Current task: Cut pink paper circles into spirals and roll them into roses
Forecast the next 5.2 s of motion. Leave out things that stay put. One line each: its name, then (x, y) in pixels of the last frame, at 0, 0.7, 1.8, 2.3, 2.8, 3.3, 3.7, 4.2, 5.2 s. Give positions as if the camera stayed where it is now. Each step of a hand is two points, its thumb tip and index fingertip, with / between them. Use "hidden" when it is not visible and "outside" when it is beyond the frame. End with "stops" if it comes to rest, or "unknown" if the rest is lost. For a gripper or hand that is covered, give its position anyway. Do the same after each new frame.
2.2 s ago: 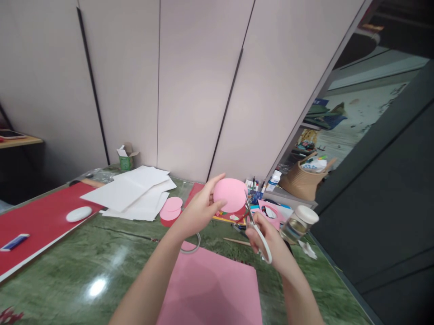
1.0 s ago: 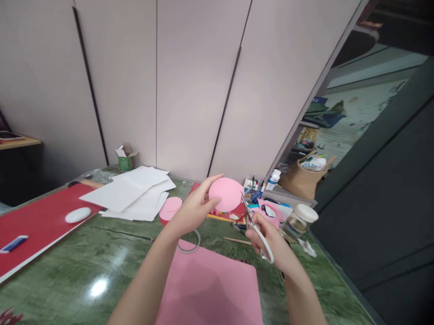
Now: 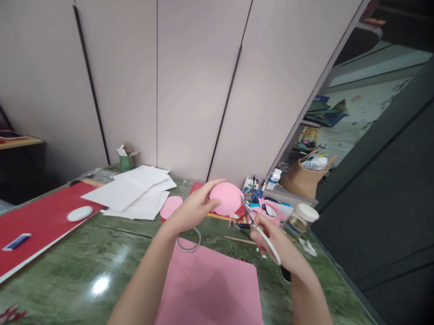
white-handled scissors: (253, 225) (255, 221) (255, 220) (255, 221) (256, 220) (257, 221) (257, 221) (256, 222) (280, 243)
right hand: (248, 232)/(258, 234) (249, 225)/(258, 230) (249, 226)/(259, 230) (249, 225)/(259, 231) (249, 225)/(259, 231) (249, 225)/(259, 231) (250, 226)/(259, 231) (249, 227)/(259, 232) (294, 258)/(289, 248)

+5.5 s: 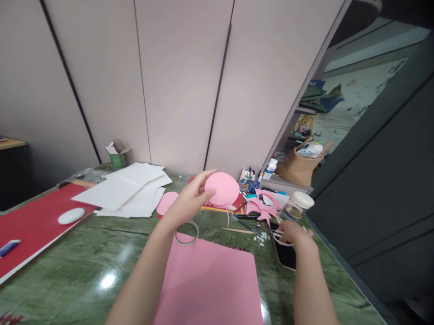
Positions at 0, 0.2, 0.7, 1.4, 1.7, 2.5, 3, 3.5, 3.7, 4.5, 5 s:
pink paper circle: (222, 189) (221, 189) (222, 188) (213, 177) (220, 185) (221, 191) stops
white-handled scissors: (275, 232) (274, 232) (270, 229) (245, 213) (249, 211) (252, 213) stops
left hand: (215, 189)/(218, 172) (214, 189)/(217, 171) (214, 189)/(218, 171) (208, 180)/(207, 162) (214, 187)/(217, 168) (214, 191)/(222, 173) (213, 189)/(219, 172) (212, 186)/(217, 171) (212, 188)/(218, 173) stops

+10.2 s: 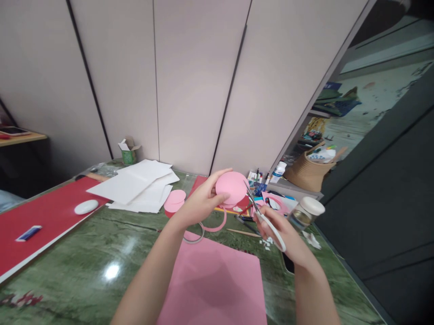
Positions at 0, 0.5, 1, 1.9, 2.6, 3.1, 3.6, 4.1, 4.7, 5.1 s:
left hand: (226, 194)/(232, 171) (226, 191)/(229, 169) (225, 196)/(234, 175) (224, 190)/(229, 171) (224, 191)/(230, 174) (226, 190)/(230, 174) (226, 191)/(231, 175) (226, 184)/(226, 170) (229, 193)/(232, 174) (228, 190)/(229, 171)

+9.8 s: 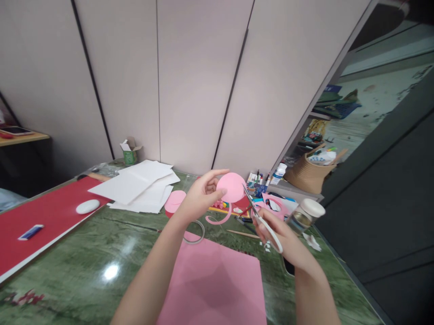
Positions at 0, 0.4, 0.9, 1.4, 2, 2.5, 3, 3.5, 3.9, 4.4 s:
left hand: (226, 191)/(229, 173) (225, 188)/(227, 172) (228, 192)/(231, 176) (226, 193)/(232, 176) (234, 191)/(231, 171) (235, 194)/(235, 176) (232, 192)/(234, 175) (227, 189)/(229, 177) (229, 191)/(232, 180) (229, 193)/(233, 181)

